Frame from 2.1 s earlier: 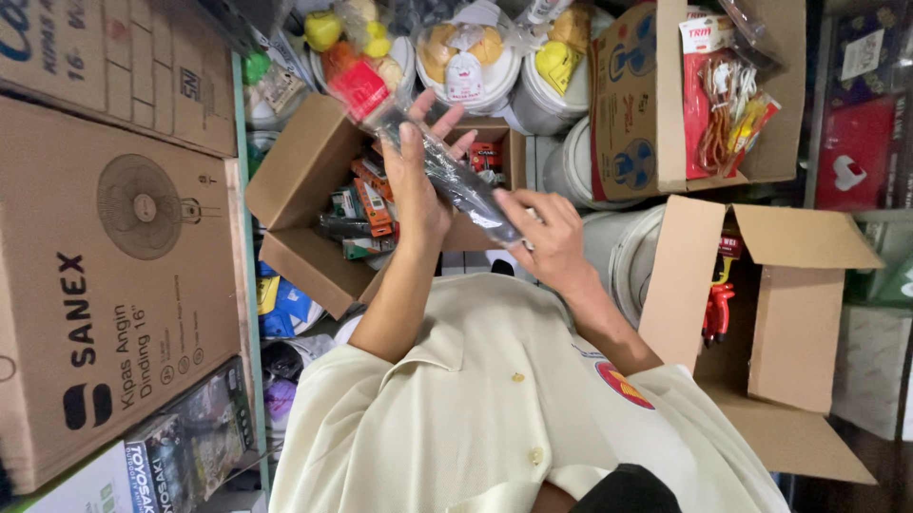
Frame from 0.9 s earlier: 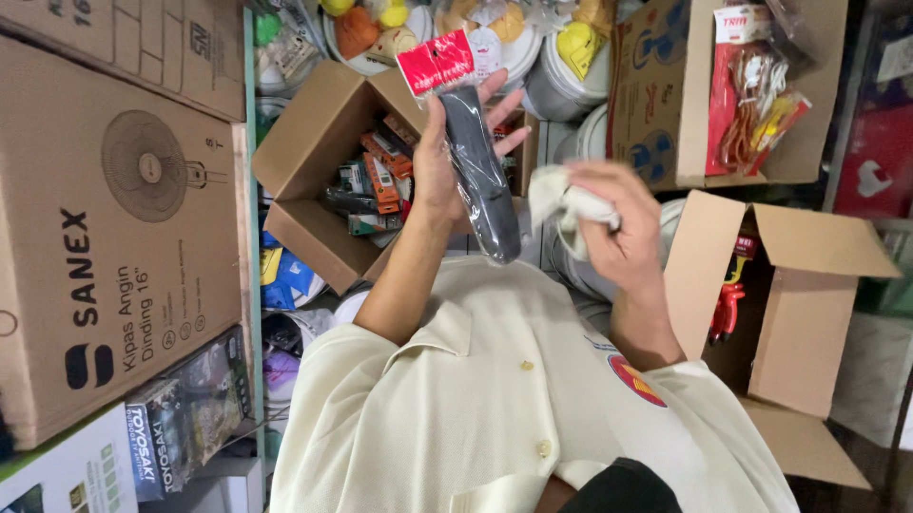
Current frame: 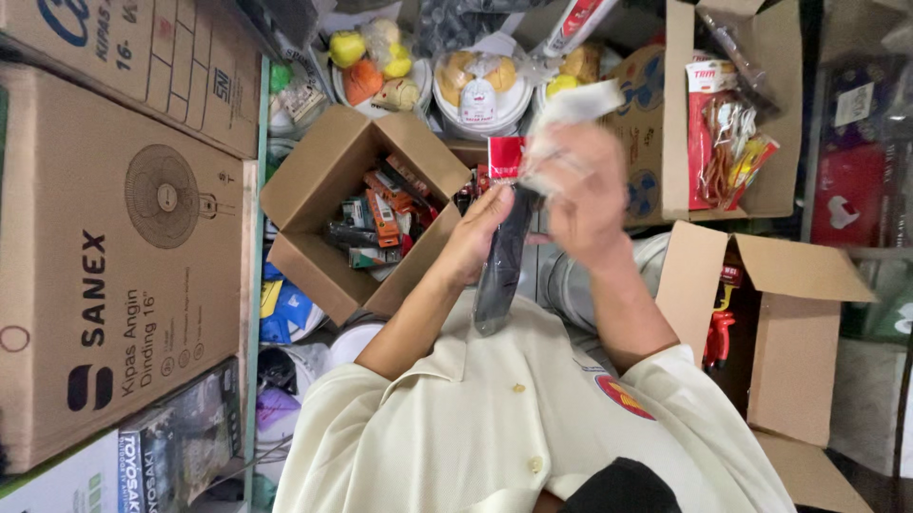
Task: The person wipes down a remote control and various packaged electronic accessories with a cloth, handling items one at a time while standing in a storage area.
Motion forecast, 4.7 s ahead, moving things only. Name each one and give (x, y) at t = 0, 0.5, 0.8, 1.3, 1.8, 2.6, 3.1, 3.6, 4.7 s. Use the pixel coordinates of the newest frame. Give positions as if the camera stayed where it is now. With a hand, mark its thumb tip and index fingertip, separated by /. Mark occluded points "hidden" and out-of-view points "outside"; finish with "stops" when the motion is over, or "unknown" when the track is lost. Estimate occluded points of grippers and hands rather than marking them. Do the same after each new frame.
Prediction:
black remote in plastic sleeve with red header: (504, 239) (507, 219) (496, 188) (546, 162) (527, 160) (570, 48) outside outside outside
off-white wiping cloth: (571, 121) (556, 184) (534, 256) (560, 238) (573, 205) (582, 71) outside outside outside
left hand: (504, 191)/(530, 180) (485, 170)/(517, 155) (489, 145)/(514, 122) (579, 173)/(544, 101) (527, 140)/(543, 131) (565, 12)/(569, 2) outside outside outside
right hand: (557, 181)/(539, 163) (567, 204)/(552, 183) (513, 281)/(524, 219) (537, 249)/(547, 218) (557, 213)/(554, 187) (569, 66)/(583, 29) outside outside outside

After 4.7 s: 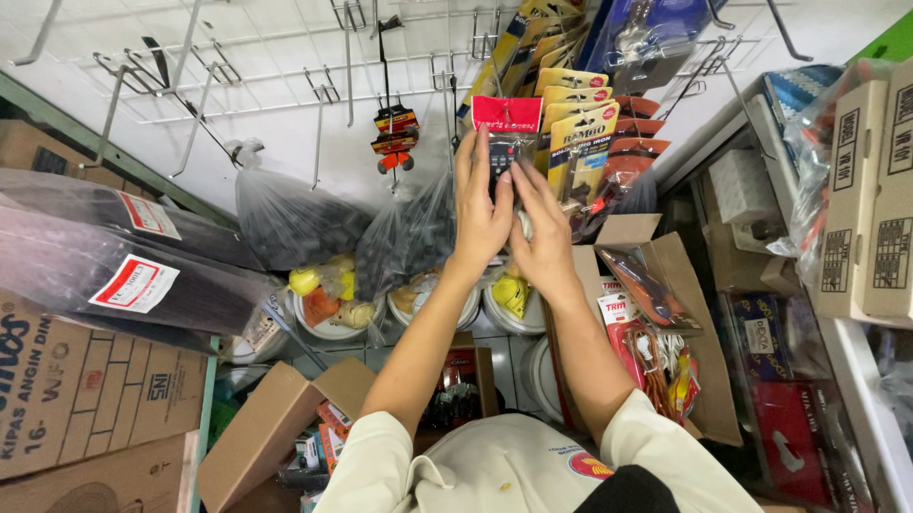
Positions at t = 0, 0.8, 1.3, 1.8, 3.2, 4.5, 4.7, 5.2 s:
off-white wiping cloth: (524, 224) (523, 319) (477, 384) (395, 509) outside outside outside outside
left hand: (503, 175)/(482, 128) (493, 279)/(482, 248) (479, 381)/(472, 356) (375, 512)/(357, 469) outside outside outside outside
right hand: (517, 219)/(515, 166) (507, 299)/(505, 276) (487, 377)/(466, 367) (402, 500)/(390, 453) outside outside outside outside

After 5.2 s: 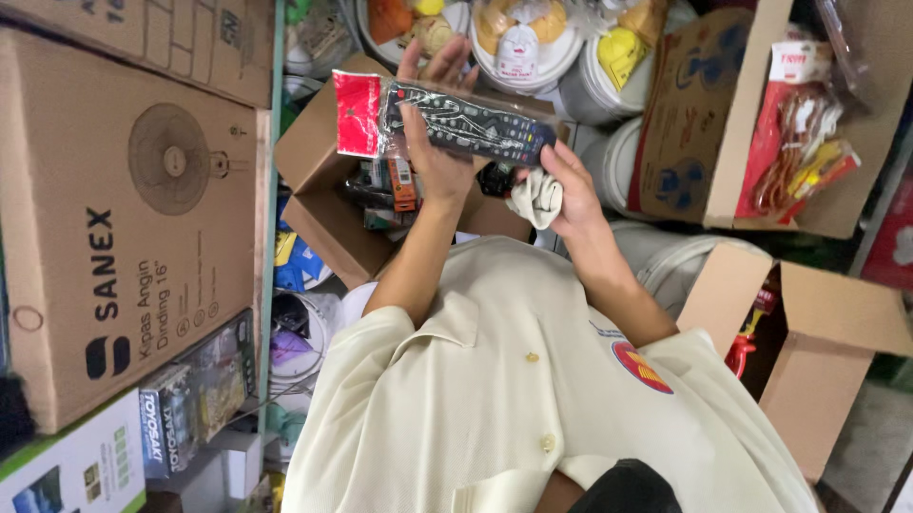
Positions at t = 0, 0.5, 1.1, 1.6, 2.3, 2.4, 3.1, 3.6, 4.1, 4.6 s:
black remote with coloured buttons in red-topped sleeve: (449, 123) (446, 107) (494, 165) (470, 117) (432, 86) (426, 81) (416, 73) (514, 72) (478, 101) (517, 157)
off-white wiping cloth: (535, 197) (534, 197) (494, 79) (489, 99) (511, 136) (515, 145) (576, 183) (531, 202) (574, 181) (554, 56)
left hand: (407, 108)/(418, 45) (374, 87)/(408, 41) (447, 97)/(491, 78) (421, 60)/(484, 24) unknown
right hand: (548, 151)/(530, 145) (555, 147)/(527, 157) (490, 97)/(480, 74) (496, 136)/(480, 109) (517, 170)/(505, 149) (522, 179)/(510, 160) (559, 188)/(570, 145) (541, 172)/(537, 145) (600, 145)/(576, 126) (562, 78)/(551, 48)

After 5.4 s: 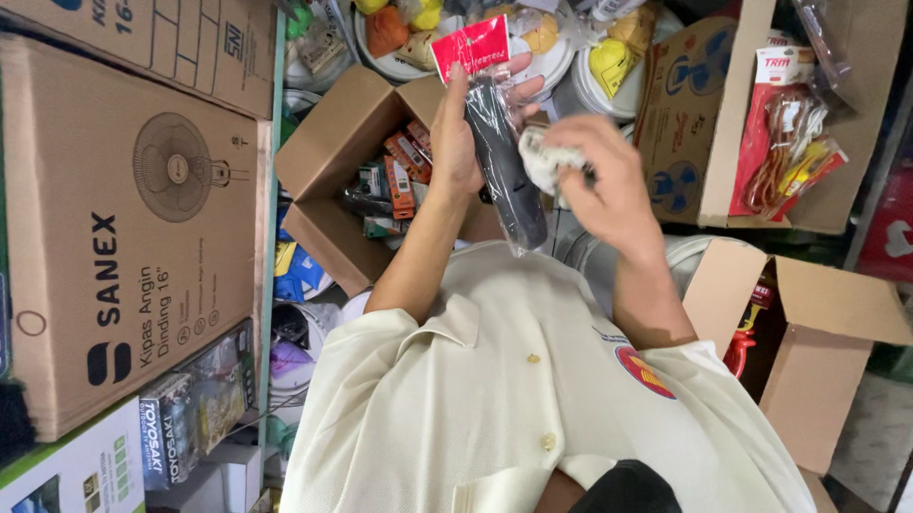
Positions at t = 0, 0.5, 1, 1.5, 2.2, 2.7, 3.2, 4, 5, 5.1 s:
black remote with coloured buttons in red-topped sleeve: (495, 140) (474, 117) (460, 109) (455, 101) (471, 120) (470, 99) (468, 104) (527, 86) (506, 84) (504, 84)
off-white wiping cloth: (548, 157) (538, 166) (611, 118) (525, 151) (553, 121) (531, 218) (538, 215) (550, 206) (558, 223) (558, 223)
left hand: (455, 63)/(518, 52) (425, 40)/(484, 44) (395, 37)/(441, 42) (390, 44)/(438, 44) (397, 44)/(457, 42) (373, 49)/(435, 20) (379, 58)/(434, 35) (462, 86)/(474, 33) (545, 186)/(566, 87) (548, 188)/(572, 92)
right hand: (560, 165)/(543, 132) (555, 180)/(534, 149) (607, 142)/(620, 101) (494, 193)/(476, 174) (562, 139)/(554, 116) (544, 183)/(522, 170) (566, 171)/(536, 140) (572, 159)/(563, 139) (586, 160)/(551, 138) (586, 161)/(551, 142)

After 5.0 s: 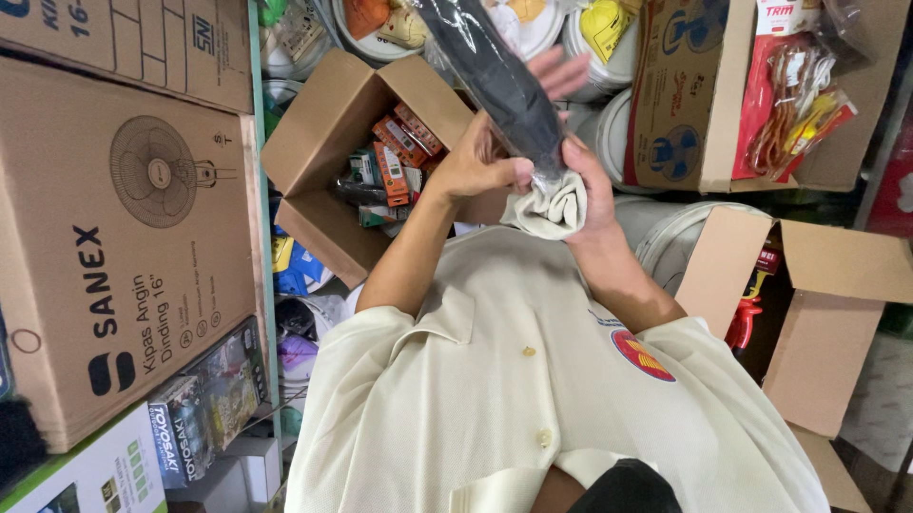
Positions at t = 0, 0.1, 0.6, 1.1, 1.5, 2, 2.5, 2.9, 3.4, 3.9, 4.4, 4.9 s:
black remote with coloured buttons in red-topped sleeve: (482, 64) (481, 64) (426, 53) (402, 45) (405, 52) (583, 89) (609, 83) (547, 89) (551, 81) (586, 102) (584, 81) outside
off-white wiping cloth: (548, 208) (549, 208) (626, 150) (531, 118) (522, 118) (552, 142) (576, 161) (606, 91) (688, 88) (584, 160) (621, 112) outside
left hand: (528, 174)/(546, 63) (531, 175)/(553, 69) (521, 142)/(507, 48) (514, 124)/(492, 55) (516, 128)/(498, 70) (542, 175)/(526, 94) (509, 152)/(531, 101) (513, 146)/(509, 102) (492, 150)/(494, 106) (471, 186)/(479, 106) (577, 21)/(595, 10) outside
right hand: (574, 139)/(536, 117) (574, 141)/(537, 122) (680, 109)/(643, 103) (538, 135)/(535, 106) (552, 141)/(540, 121) (546, 124)/(570, 99) (592, 93)/(602, 70) (596, 115)/(621, 77) (706, 83)/(708, 67) (573, 130)/(572, 105) (589, 127)/(600, 75) outside

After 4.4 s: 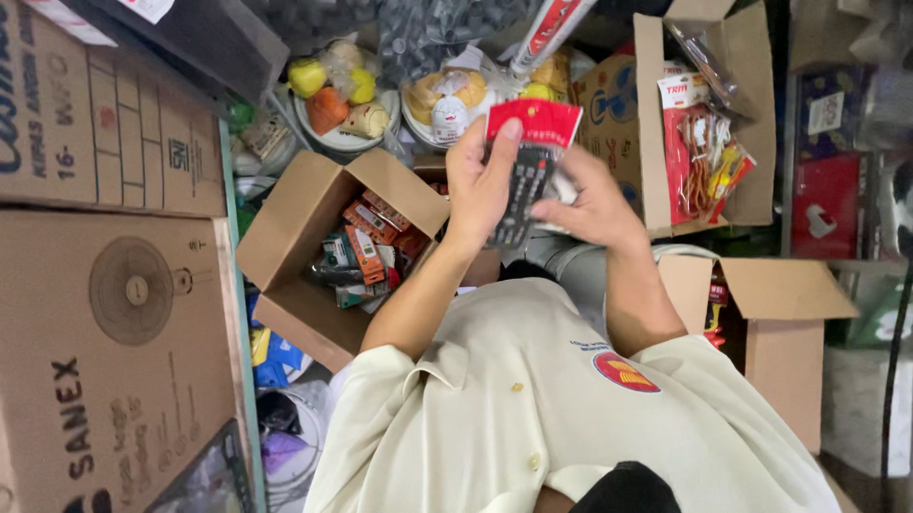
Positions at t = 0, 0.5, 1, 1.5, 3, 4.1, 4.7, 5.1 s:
black remote with coloured buttons in red-topped sleeve: (525, 171) (557, 27) outside outside outside hidden hidden hidden
off-white wiping cloth: (559, 192) (575, 97) outside outside (489, 34) (414, 328) (409, 313) (389, 309)
left hand: (511, 129)/(524, 118) (541, 8)/outside outside outside (483, 47)/(481, 8) (400, 321)/(399, 316) (355, 335)/(345, 330) (302, 296)/(289, 301)
right hand: (535, 207)/(537, 164) (575, 88)/outside outside outside (491, 10)/outside (419, 330)/(415, 298) (393, 305)/(394, 296) (376, 306)/(381, 296)

